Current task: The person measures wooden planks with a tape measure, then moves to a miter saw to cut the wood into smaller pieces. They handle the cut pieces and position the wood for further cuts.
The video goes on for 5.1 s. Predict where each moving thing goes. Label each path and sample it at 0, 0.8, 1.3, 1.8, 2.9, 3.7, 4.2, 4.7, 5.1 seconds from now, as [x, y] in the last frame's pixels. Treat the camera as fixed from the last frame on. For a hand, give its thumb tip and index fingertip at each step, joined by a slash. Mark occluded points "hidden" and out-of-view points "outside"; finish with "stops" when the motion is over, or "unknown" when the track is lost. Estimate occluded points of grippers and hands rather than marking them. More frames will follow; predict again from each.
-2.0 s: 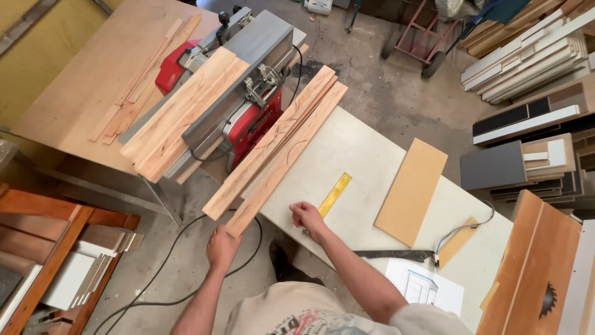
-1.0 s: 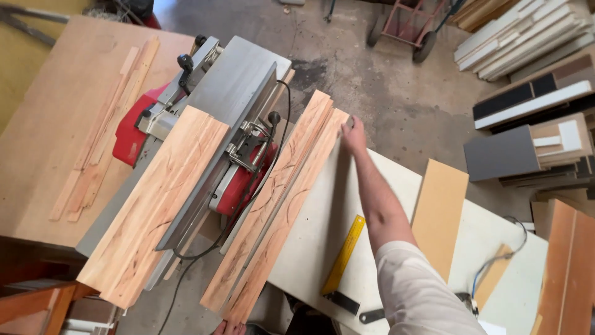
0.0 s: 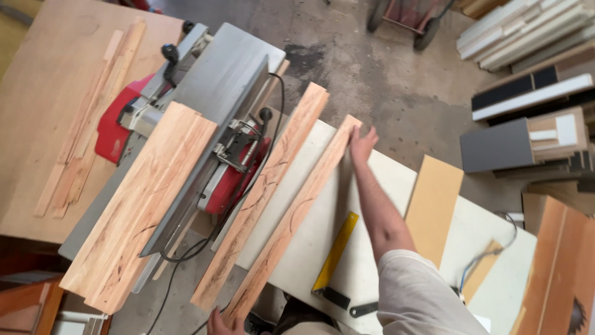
wooden plank with a single arc mark: [293, 221] [311, 222] [331, 219] hidden [317, 233] stops
yellow and black tape measure: hidden hidden hidden outside outside outside outside outside [245, 298]
left hand: [237, 315]/[217, 309] [277, 312]/[260, 301] [282, 319]/[274, 310] outside outside outside [111, 276]/[77, 263] [212, 318]/[217, 308] [219, 317]/[220, 305]
right hand: [356, 126]/[373, 126] outside [327, 332]/[328, 322] outside outside outside outside [248, 325]/[248, 318] [255, 285]/[255, 280]

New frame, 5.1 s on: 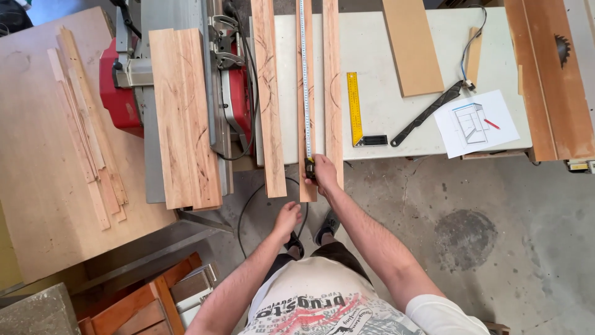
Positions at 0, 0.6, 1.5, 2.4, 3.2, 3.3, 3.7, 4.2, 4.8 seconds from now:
wooden plank with scribbled marks: [268, 93] [268, 93] [268, 93] [273, 103] [261, 103] stops
yellow and black tape measure: [311, 169] [314, 226] [336, 220] [337, 223] [304, 216] [301, 215] [290, 223] [284, 223] [280, 226]
left hand: [300, 205]/[294, 203] [299, 199]/[302, 199] [299, 201]/[300, 200] [292, 177]/[264, 159] [273, 180]/[254, 171] [275, 178]/[256, 169] [274, 175]/[254, 166] [275, 172]/[255, 164] [257, 166]/[254, 160]
right hand: [311, 156]/[309, 157] [319, 213]/[313, 211] [341, 208]/[336, 206] [343, 213]/[338, 210] [309, 203]/[303, 201] [305, 203]/[300, 201] [295, 210]/[289, 208] [288, 211]/[283, 210] [284, 213]/[279, 211]

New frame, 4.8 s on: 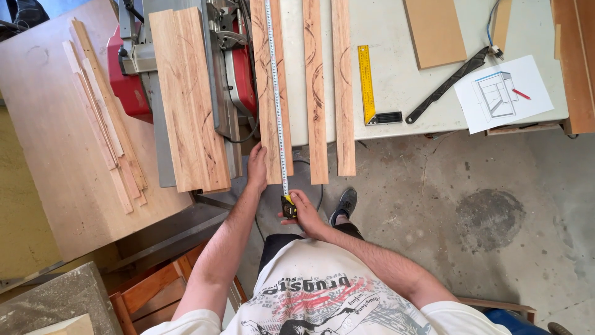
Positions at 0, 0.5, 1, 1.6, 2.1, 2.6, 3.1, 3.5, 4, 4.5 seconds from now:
yellow and black tape measure: [289, 207] [286, 211] [285, 211] [307, 202] [304, 201] [303, 202] [298, 202] [307, 201] [316, 173] [365, 182]
left hand: [265, 147]/[262, 141] [263, 146]/[262, 141] [264, 146]/[262, 141] [284, 149]/[263, 142] [285, 150]/[265, 143] [285, 151]/[266, 144] [286, 150]/[265, 144] [285, 150]/[266, 143] [286, 149]/[268, 144] [290, 148]/[270, 141]
right hand: [293, 194]/[288, 192] [290, 198]/[286, 197] [289, 199]/[284, 197] [313, 189]/[308, 188] [310, 187]/[305, 187] [310, 190]/[305, 189] [302, 191]/[299, 190] [313, 190]/[308, 188] [318, 163]/[316, 163] [367, 170]/[371, 171]

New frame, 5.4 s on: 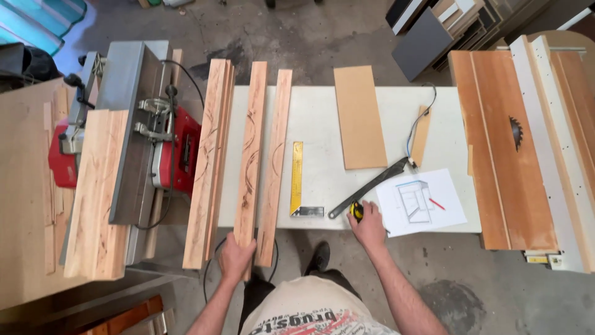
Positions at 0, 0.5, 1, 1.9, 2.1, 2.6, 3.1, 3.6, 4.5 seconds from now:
wooden plank with a single arc mark: [275, 163] [275, 163] [275, 163] [251, 168] [238, 174] [205, 199] [226, 182] [240, 171] [208, 328]
wooden plank with dark streaks and wavy marks: [250, 160] [318, 121] [325, 119] stops
left hand: [253, 243]/[240, 244] [324, 185]/[307, 180] [340, 176]/[320, 174] [255, 244]/[239, 237] [245, 247]/[227, 239] [241, 251]/[249, 241] [241, 254]/[233, 243] [247, 239]/[230, 239] outside
right hand: [349, 214]/[363, 202] [342, 236]/[347, 225] [350, 250]/[353, 244] [295, 261]/[299, 260] [284, 274]/[289, 270] [249, 269]/[237, 249] [298, 282]/[300, 283] [322, 248]/[326, 253] [194, 258]/[185, 230]

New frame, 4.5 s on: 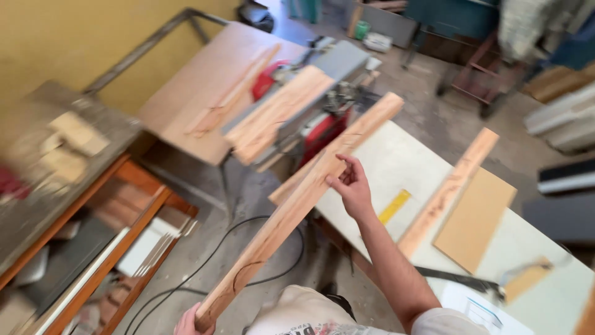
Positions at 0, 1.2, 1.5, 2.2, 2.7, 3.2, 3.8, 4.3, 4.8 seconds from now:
wooden plank with a single arc mark: [270, 237] outside outside [13, 190] outside outside stops
left hand: [215, 324]/[200, 301] outside outside outside outside outside outside outside outside
right hand: [327, 178]/[337, 158] [41, 178]/[46, 175] [8, 180]/[23, 181] [109, 105]/[115, 109] [102, 105]/[110, 94] outside outside outside outside

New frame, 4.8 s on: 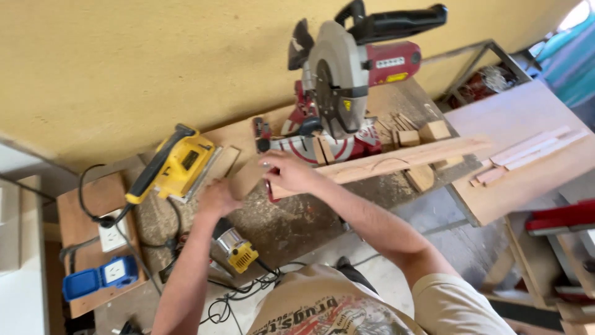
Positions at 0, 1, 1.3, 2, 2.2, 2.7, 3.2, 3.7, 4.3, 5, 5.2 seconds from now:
wooden plank with a single arc mark: [381, 165] [381, 165] [381, 165] [377, 163] [373, 163] [343, 167] [336, 148] [339, 131] [350, 130] stops
short flat MDF strip: [246, 177] [510, 190] [496, 182] [473, 191] [500, 181] stops
thick wooden block: [438, 136] [438, 136] [438, 136] [438, 136] [438, 136] [440, 137] [466, 137] [474, 138] stops
curved wooden offcut: [420, 178] [420, 178] [420, 178] [420, 178] [420, 178] [420, 178] [420, 178] [418, 165] [424, 169] stops
left hand: [251, 205]/[231, 184] [368, 229]/[359, 215] [395, 209]/[382, 201] [372, 177]/[363, 152] [371, 176]/[361, 154] [345, 185]/[324, 166] [340, 165]/[317, 151] [335, 151]/[321, 131] [349, 147]/[340, 127] [405, 186]/[398, 169] [407, 183]/[399, 166]
right hand: [266, 177]/[257, 164] [520, 181]/[513, 190] [495, 185]/[491, 182] [476, 189]/[481, 186] [486, 168]/[491, 163] [445, 152]/[457, 145] [469, 152]/[484, 141] [425, 155]/[433, 150] [418, 147]/[433, 133] [396, 137]/[399, 129] [389, 140]/[398, 123]

